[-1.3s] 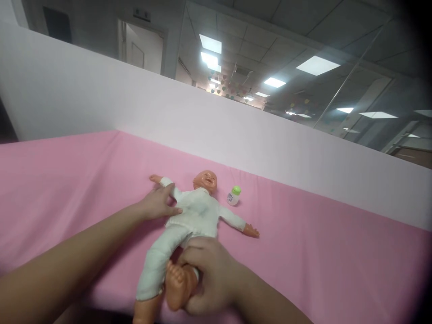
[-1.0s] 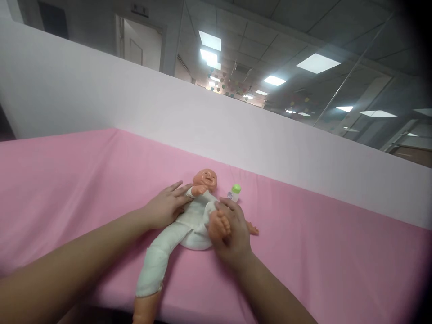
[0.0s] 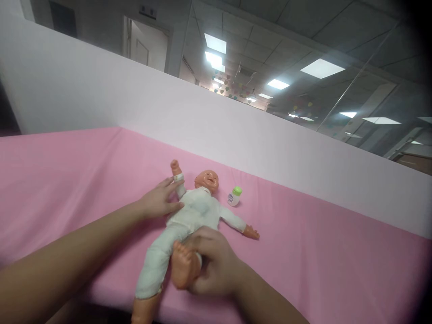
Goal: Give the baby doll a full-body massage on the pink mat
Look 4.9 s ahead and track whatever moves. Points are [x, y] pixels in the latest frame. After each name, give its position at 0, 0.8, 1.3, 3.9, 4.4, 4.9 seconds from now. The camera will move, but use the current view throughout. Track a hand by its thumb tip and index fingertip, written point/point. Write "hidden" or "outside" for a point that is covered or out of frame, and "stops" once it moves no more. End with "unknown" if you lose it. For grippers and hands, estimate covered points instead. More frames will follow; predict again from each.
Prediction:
baby doll with white cloth body: [196, 215] [196, 215] [196, 215] [193, 226] [219, 225] [200, 204]
left hand: [183, 204]/[182, 181] [185, 201]/[185, 184] [178, 198]/[175, 194] unknown
right hand: [182, 283]/[182, 258] [199, 252]/[199, 224] [190, 293]/[183, 262] [222, 214]/[226, 218] [228, 211]/[232, 210] [225, 208]/[223, 199]

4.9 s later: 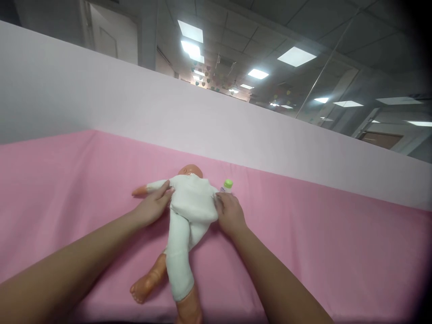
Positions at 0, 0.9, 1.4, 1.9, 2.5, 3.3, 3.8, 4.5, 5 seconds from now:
baby doll with white cloth body: [192, 203] [193, 201] [192, 197] [192, 201] [192, 204] [193, 208] [193, 208] [194, 213] [194, 213]
right hand: [218, 203]/[215, 195] [200, 220]/[210, 189] [209, 224]/[209, 191] [205, 222]/[208, 195] [201, 225]/[200, 228] [201, 223]/[195, 226] [201, 219]/[195, 211] [198, 205]/[199, 209] [199, 207]/[195, 211]

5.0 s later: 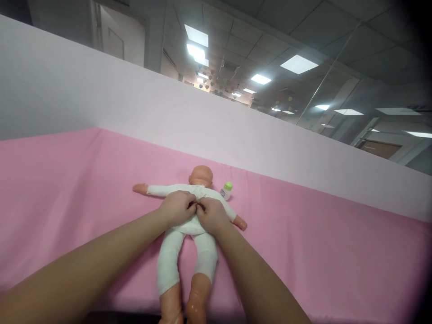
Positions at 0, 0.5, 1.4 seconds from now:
left hand: [194, 204]/[192, 208] [194, 203]/[197, 204] [196, 204]/[200, 196]
right hand: [200, 207]/[196, 211] [199, 205]/[194, 205] [200, 204]/[200, 191]

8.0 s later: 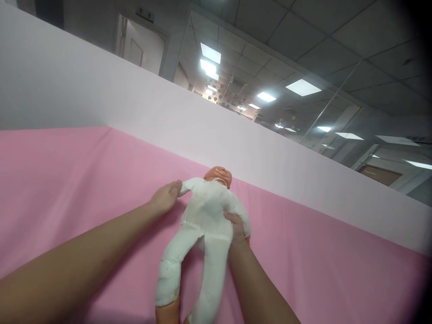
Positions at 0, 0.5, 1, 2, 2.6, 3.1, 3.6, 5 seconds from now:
baby doll with white cloth body: [207, 214] [201, 218] [201, 217] [200, 222] [199, 219] [194, 222] stops
left hand: [181, 181]/[185, 188] [174, 181]/[168, 192] [200, 212]/[199, 206] [199, 214]/[199, 215] [204, 184]/[201, 187] [205, 180]/[200, 176] [205, 182]/[200, 175] [201, 181]/[200, 175]
right hand: [223, 212]/[217, 205] [213, 213]/[207, 210] [208, 210]/[211, 217] [208, 212]/[205, 215] [214, 189]/[214, 188] [211, 184]/[215, 181] stops

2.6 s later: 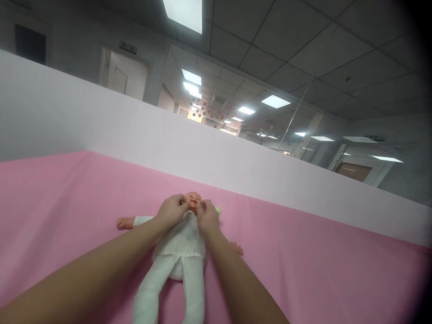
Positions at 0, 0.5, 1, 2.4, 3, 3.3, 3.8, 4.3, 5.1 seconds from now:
left hand: [187, 202]/[186, 206] [191, 197]/[186, 193] stops

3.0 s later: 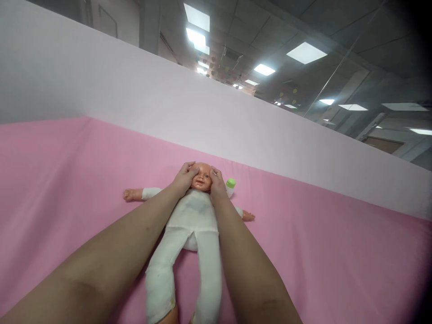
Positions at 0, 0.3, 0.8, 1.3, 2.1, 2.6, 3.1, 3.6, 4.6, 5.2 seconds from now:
right hand: [211, 169]/[212, 167] [210, 174]/[212, 167] [206, 169]/[212, 167] [208, 174]/[212, 167] [211, 172]/[212, 167] [204, 173]/[212, 167] [209, 172]/[211, 168] [203, 172]/[211, 168] [198, 186]/[212, 171] [202, 183]/[208, 175]

